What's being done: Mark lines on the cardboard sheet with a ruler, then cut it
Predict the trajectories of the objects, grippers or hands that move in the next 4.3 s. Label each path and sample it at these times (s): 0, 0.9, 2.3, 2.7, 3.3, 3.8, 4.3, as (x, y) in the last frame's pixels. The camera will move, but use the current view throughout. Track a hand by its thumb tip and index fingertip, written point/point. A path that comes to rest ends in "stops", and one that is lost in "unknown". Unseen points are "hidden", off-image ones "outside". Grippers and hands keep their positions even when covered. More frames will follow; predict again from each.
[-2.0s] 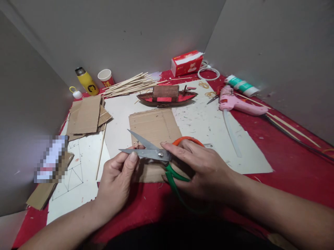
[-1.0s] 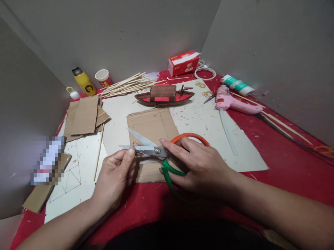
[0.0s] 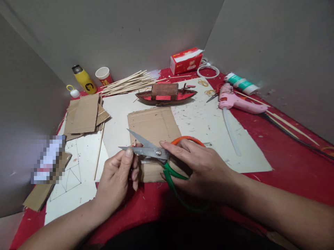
scissors with orange and green handles: (166, 156) (167, 152) (167, 155) (167, 154) (171, 145) (167, 154) (167, 154)
left hand: (132, 148)/(136, 169) (138, 145)/(138, 162) (135, 148)/(136, 172) (138, 146)/(131, 170) (137, 145)/(145, 159) (137, 150)/(139, 168) (137, 148)/(133, 170)
right hand: (170, 166)/(161, 143) (169, 161)/(162, 139) (168, 167)/(160, 142) (168, 165)/(161, 141) (170, 157)/(168, 133) (168, 166)/(161, 141) (168, 165)/(161, 141)

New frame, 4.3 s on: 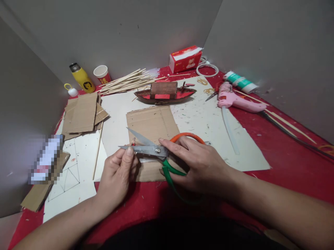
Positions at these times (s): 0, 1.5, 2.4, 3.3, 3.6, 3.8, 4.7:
left hand: (135, 147)/(132, 169) (139, 149)/(142, 151) (135, 144)/(133, 165) (129, 145)/(138, 157) (134, 150)/(137, 164) (135, 151)/(138, 165) (132, 152)/(135, 169)
right hand: (167, 164)/(160, 140) (168, 164)/(160, 140) (168, 160)/(162, 139) (171, 157)/(164, 136) (169, 164)/(159, 143) stops

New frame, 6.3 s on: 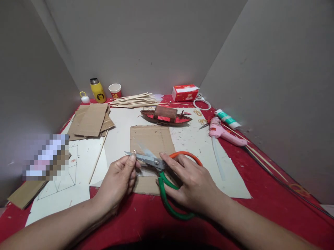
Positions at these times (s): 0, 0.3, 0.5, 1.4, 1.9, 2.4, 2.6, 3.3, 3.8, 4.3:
scissors with orange and green handles: (163, 167) (164, 165) (171, 155) (165, 167) (165, 168) (175, 154) (165, 167) (166, 167) (194, 145) (265, 173)
red and black pencil: hidden hidden (125, 191) (123, 191) (122, 191) (124, 175) (122, 181) (122, 183) (119, 176) (138, 169)
left hand: (140, 152)/(139, 168) (141, 153)/(141, 163) (142, 158)/(143, 166) (141, 158)/(145, 153) (139, 156)/(142, 151) (140, 158)/(140, 153) (138, 153)/(138, 151) (140, 157)/(140, 158) (134, 153)/(131, 145) (127, 147)/(127, 150)
right hand: (166, 176)/(161, 154) (165, 175)/(161, 153) (171, 166)/(170, 146) (166, 176)/(162, 153) (165, 180)/(160, 155) (172, 165)/(170, 144) (166, 179)/(160, 155) (165, 178)/(161, 154) (188, 153)/(190, 130) (260, 178)/(265, 162)

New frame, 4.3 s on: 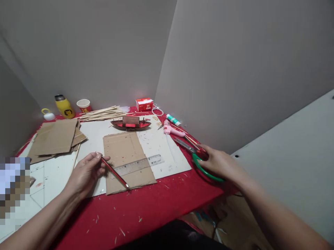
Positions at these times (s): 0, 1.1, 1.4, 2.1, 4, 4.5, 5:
red and black pencil: (114, 173) (154, 146) (145, 147) (158, 166) (193, 152) (169, 149) (165, 152)
clear plastic ruler: (137, 165) (137, 165) (137, 165) (135, 163) (164, 132) (146, 144) (142, 149)
rectangular cardboard sheet: (127, 159) (127, 159) (127, 159) (127, 159) (118, 151) (127, 155) (128, 155)
left hand: (102, 156)/(102, 158) (107, 157)/(103, 164) (89, 158)/(78, 163) (100, 149)/(97, 143) (96, 163)/(85, 164) (99, 167)/(94, 161) (98, 168)/(96, 163)
right hand: (196, 157)/(197, 146) (144, 143)/(138, 137) (140, 152)/(138, 138) (155, 166)/(144, 160) (172, 151)/(170, 138) (157, 152)/(154, 144) (155, 157)/(150, 148)

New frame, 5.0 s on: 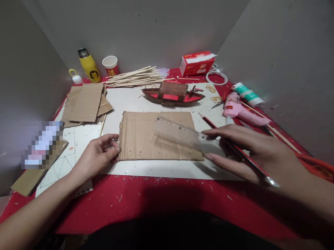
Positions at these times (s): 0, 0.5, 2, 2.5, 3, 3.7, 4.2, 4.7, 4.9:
red and black pencil: (237, 150) (180, 161) (215, 166) (216, 164) (220, 166) (222, 165) (217, 170) (188, 128) (179, 115)
clear plastic ruler: (188, 137) (152, 158) (161, 157) stops
left hand: (121, 146)/(119, 139) (139, 184)/(145, 164) (146, 189)/(148, 165) (145, 189)/(147, 163) (139, 188)/(148, 163) (145, 188)/(150, 163) (147, 189)/(148, 165) (142, 182)/(147, 164) (142, 181)/(147, 164)
right hand: (208, 152)/(203, 136) (168, 163)/(161, 152) (201, 164)/(186, 150) (202, 163)/(191, 151) (204, 165)/(196, 155) (208, 163)/(197, 151) (199, 167)/(190, 156) unknown

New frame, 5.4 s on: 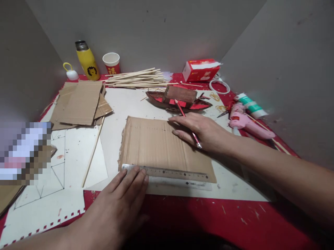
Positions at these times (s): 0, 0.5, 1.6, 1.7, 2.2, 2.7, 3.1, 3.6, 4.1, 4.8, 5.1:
red and black pencil: (188, 124) (198, 123) (216, 144) (217, 144) (219, 146) (218, 146) (218, 145) (218, 145) (218, 146) (222, 149) (215, 162)
clear plastic ruler: (167, 176) (164, 173) (144, 152) (145, 155) (144, 152) (139, 159) (140, 163) (140, 164) (139, 164) (173, 168) (177, 168)
rectangular cardboard sheet: (164, 147) (167, 148) (179, 151) (182, 150) stops
left hand: (147, 207)/(151, 180) (139, 190)/(147, 172) (148, 158)/(135, 158) (150, 162)/(136, 161) (146, 165)/(134, 161) (139, 167)/(129, 163) (142, 173)/(133, 158) (143, 173)/(131, 150) (142, 171)/(132, 147) (174, 175)/(166, 164) (170, 202)/(170, 178)
right hand: (175, 131)/(169, 123) (183, 131)/(175, 121) (197, 148)/(192, 133) (197, 149)/(192, 133) (199, 150)/(192, 135) (199, 150)/(191, 135) (200, 150)/(191, 135) (200, 150)/(191, 135) (200, 151)/(189, 135) (202, 153)/(194, 138) (196, 172)/(186, 151)

